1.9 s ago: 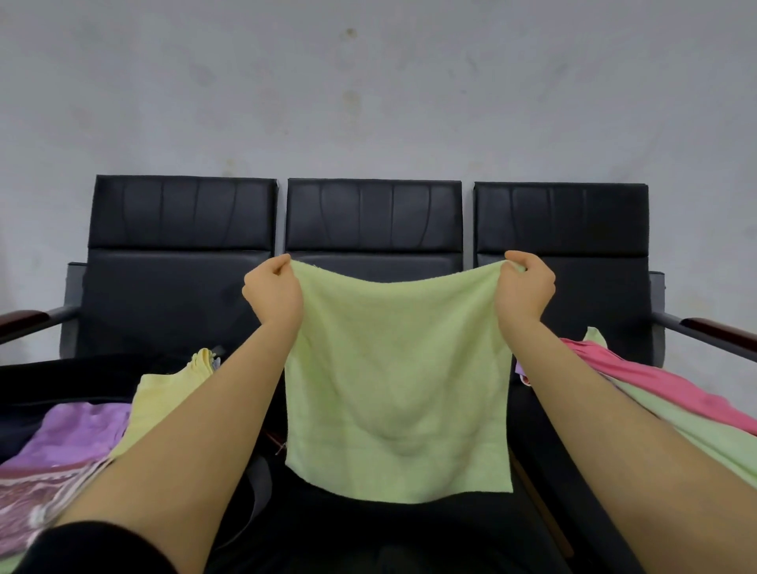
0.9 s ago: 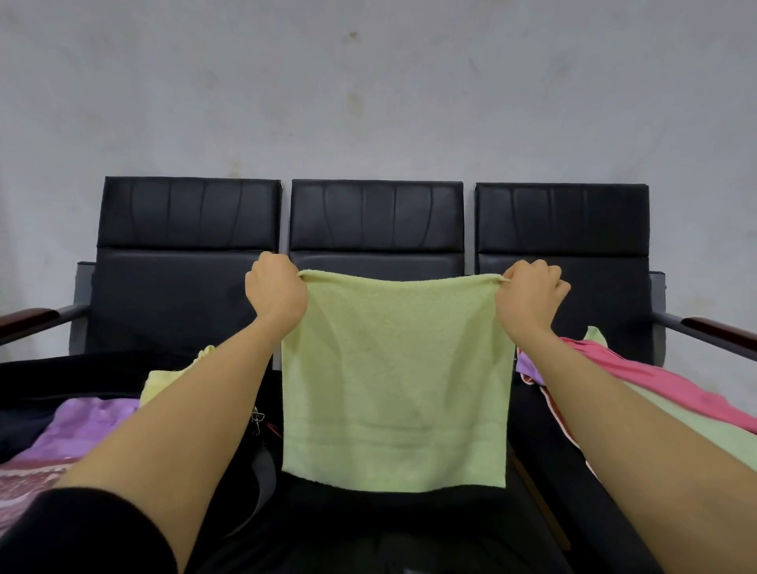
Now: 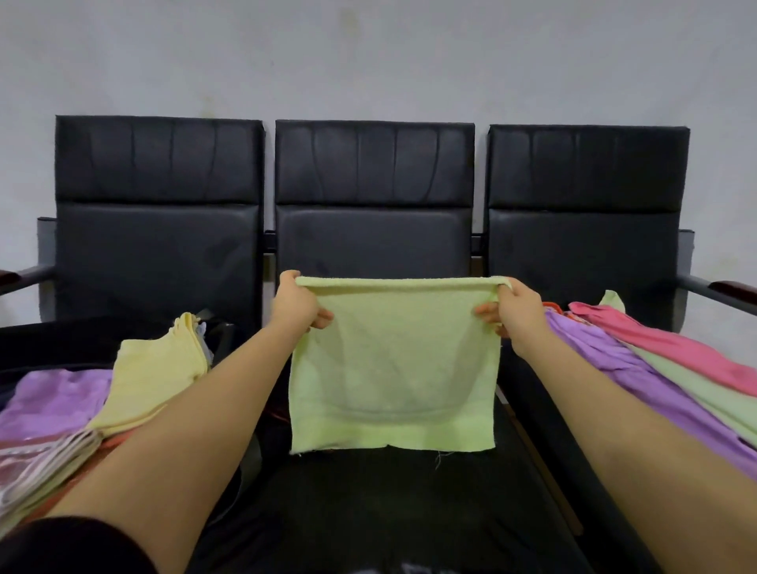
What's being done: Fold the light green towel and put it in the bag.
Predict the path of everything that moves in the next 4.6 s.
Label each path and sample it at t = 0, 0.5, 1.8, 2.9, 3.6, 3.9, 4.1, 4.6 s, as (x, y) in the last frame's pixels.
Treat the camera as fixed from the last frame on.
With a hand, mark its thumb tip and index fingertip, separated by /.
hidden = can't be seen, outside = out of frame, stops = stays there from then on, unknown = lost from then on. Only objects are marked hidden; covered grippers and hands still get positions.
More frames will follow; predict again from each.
light green towel: (396, 362) (398, 298) (404, 413) (414, 433) (415, 452) (377, 457) (375, 461) (414, 454)
left hand: (298, 299)/(298, 275) (313, 252)/(310, 223) (310, 381)/(309, 383) (349, 425)/(335, 400) (329, 437)/(333, 419) (314, 443)/(329, 421) (326, 465)/(342, 435) (438, 414)/(436, 398)
right hand: (507, 290)/(487, 284) (490, 252)/(481, 237) (485, 357)/(482, 369) (430, 409)/(432, 386) (415, 449)/(417, 417) (371, 454)/(377, 426) (378, 430)/(380, 410) (458, 418)/(454, 423)

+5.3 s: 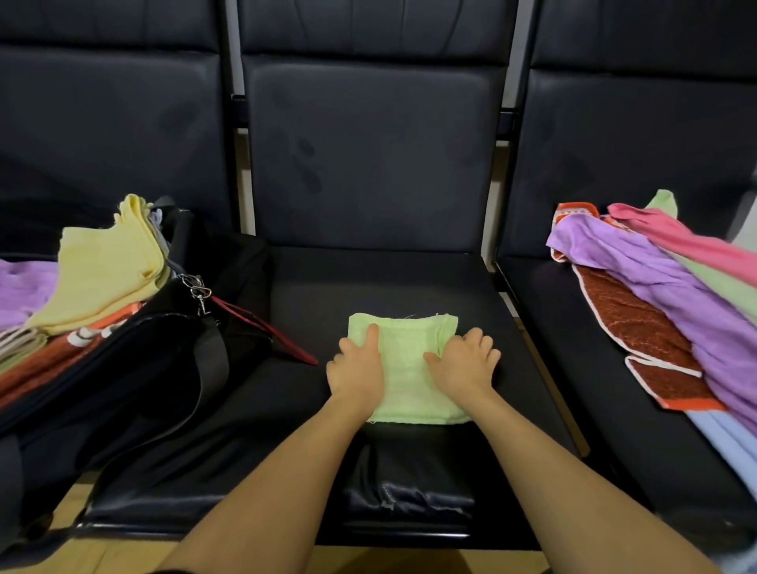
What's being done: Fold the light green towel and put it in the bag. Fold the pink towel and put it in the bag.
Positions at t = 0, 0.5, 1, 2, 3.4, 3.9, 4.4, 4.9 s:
light green towel: (406, 369) (344, 306) (127, 252) outside (21, 285) stops
pink towel: (693, 245) (693, 245) (693, 245) (693, 245) (693, 245) (693, 245) (693, 245) outside
left hand: (372, 357)/(369, 327) (295, 284)/(297, 253) (65, 246)/(74, 210) outside (338, 258)/(349, 258) (612, 330)/(621, 331) (737, 290)/(753, 262) (727, 299)/outside
right hand: (429, 347)/(450, 351) (374, 270)/(393, 268) (145, 194)/(178, 197) (31, 287)/outside (397, 251)/(392, 254) (670, 331)/(662, 338) outside outside

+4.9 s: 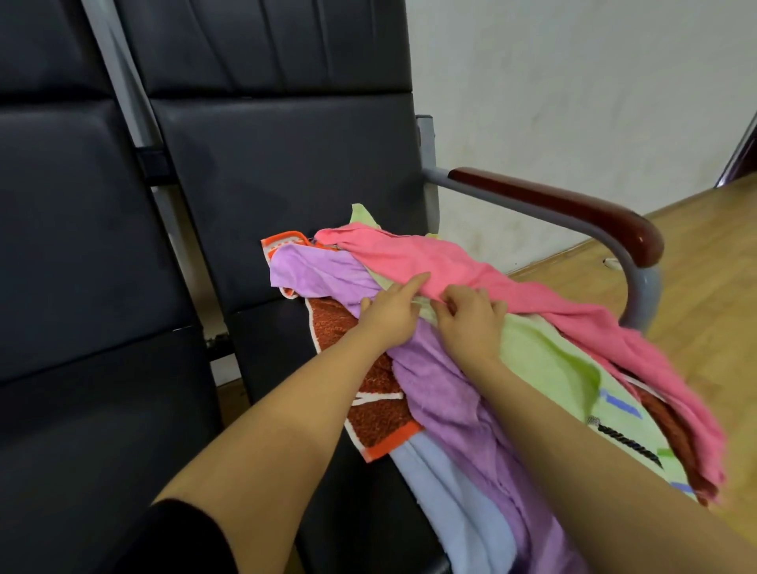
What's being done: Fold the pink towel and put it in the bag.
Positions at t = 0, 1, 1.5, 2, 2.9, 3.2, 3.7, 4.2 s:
pink towel: (538, 301) hidden hidden outside outside outside hidden outside
left hand: (412, 300)/(427, 269) (160, 332)/(202, 302) outside outside outside outside outside outside
right hand: (440, 298)/(445, 309) (310, 344)/(314, 337) outside outside/(88, 503) outside outside outside (50, 472)/(62, 461)

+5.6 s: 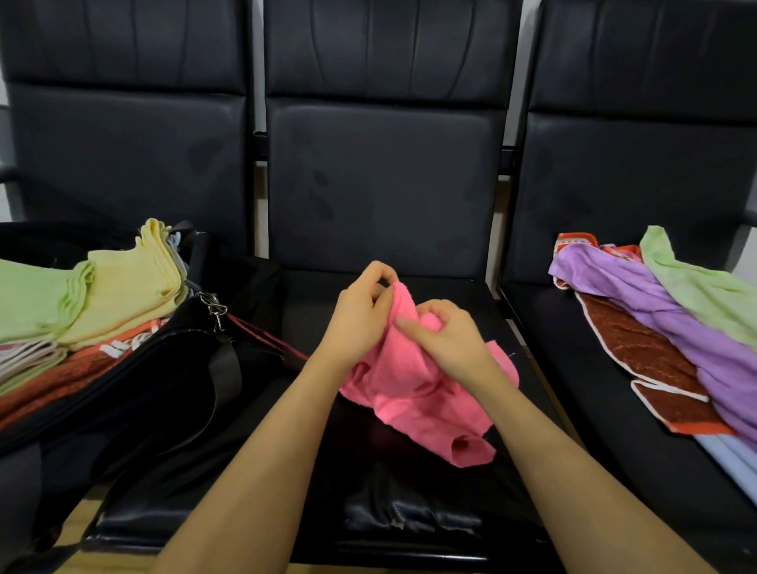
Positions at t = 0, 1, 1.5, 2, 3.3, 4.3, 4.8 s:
pink towel: (420, 385) (430, 377) (409, 356) (421, 372) (407, 375) (419, 333) (424, 258)
left hand: (383, 290)/(395, 290) (403, 316)/(405, 320) (348, 266)/(354, 270) (410, 313)/(419, 312) (394, 301)/(392, 296) (336, 163)/(333, 166) (307, 100)/(313, 58)
right hand: (398, 318)/(406, 322) (459, 303)/(457, 312) (459, 304)/(440, 292) (434, 306)/(427, 284) (411, 307)/(422, 322) (515, 200)/(503, 177) (605, 117)/(626, 43)

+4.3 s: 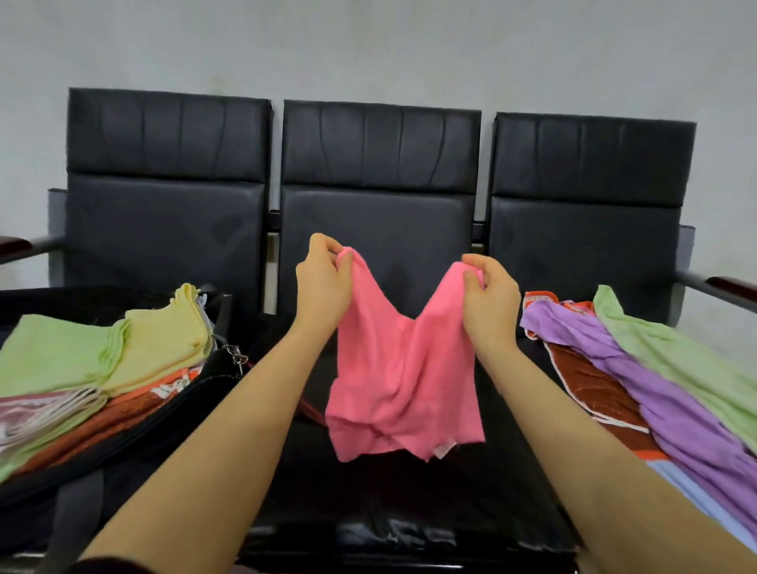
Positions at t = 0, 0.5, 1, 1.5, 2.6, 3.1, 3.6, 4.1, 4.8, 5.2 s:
pink towel: (406, 373) (408, 315) (426, 329) (421, 316) (406, 299) (396, 316) (400, 322) (390, 362) (400, 267) (402, 377)
left hand: (344, 249)/(342, 251) (325, 208)/(329, 180) (314, 221)/(333, 196) (312, 187)/(318, 171) (284, 186)/(298, 198) (272, 198)/(283, 203) (269, 211)/(269, 205) (305, 282)/(315, 264) (310, 251)/(318, 230) (302, 336)/(318, 351)
right hand: (472, 274)/(463, 257) (522, 223)/(531, 179) (544, 248)/(542, 209) (561, 221)/(563, 191) (569, 208)/(571, 187) (554, 225)/(545, 211) (543, 238)/(541, 227) (508, 285)/(491, 280) (495, 253)/(487, 242) (512, 339)/(501, 339)

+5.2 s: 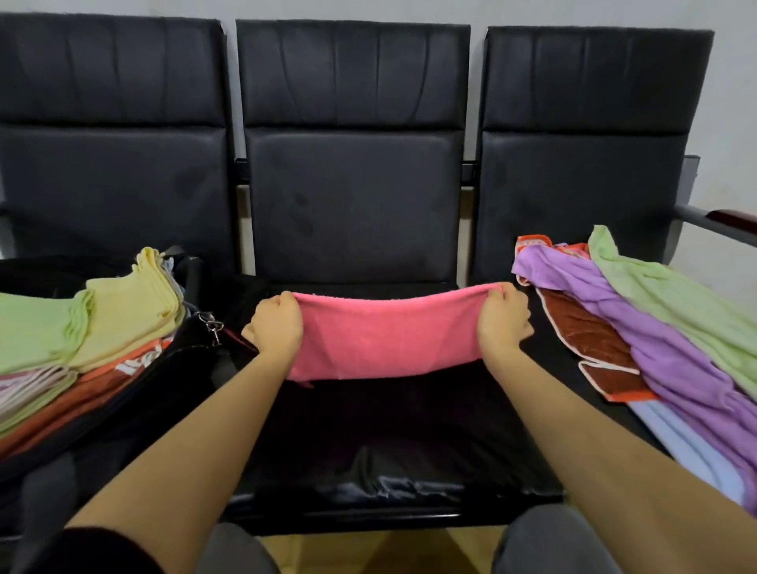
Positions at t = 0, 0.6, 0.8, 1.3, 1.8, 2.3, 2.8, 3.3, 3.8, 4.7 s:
pink towel: (388, 336) (386, 365) (386, 361) (384, 363) (399, 377) (399, 375) (356, 383) (390, 378) (392, 377) (268, 303)
left hand: (279, 299)/(298, 314) (286, 336)/(288, 332) (290, 324)/(292, 321) (303, 341)/(300, 324) (315, 377)/(311, 366) (324, 373)/(327, 353) (312, 335)/(323, 313) (417, 355)/(413, 332) (375, 371)/(360, 345) (221, 290)/(223, 276)
right hand: (504, 291)/(493, 291) (466, 312)/(464, 323) (462, 301)/(459, 314) (423, 334)/(414, 308) (422, 350)/(420, 346) (395, 373)/(398, 344) (358, 359)/(354, 348) (442, 340)/(438, 349) (413, 360)/(446, 349) (290, 263)/(309, 263)

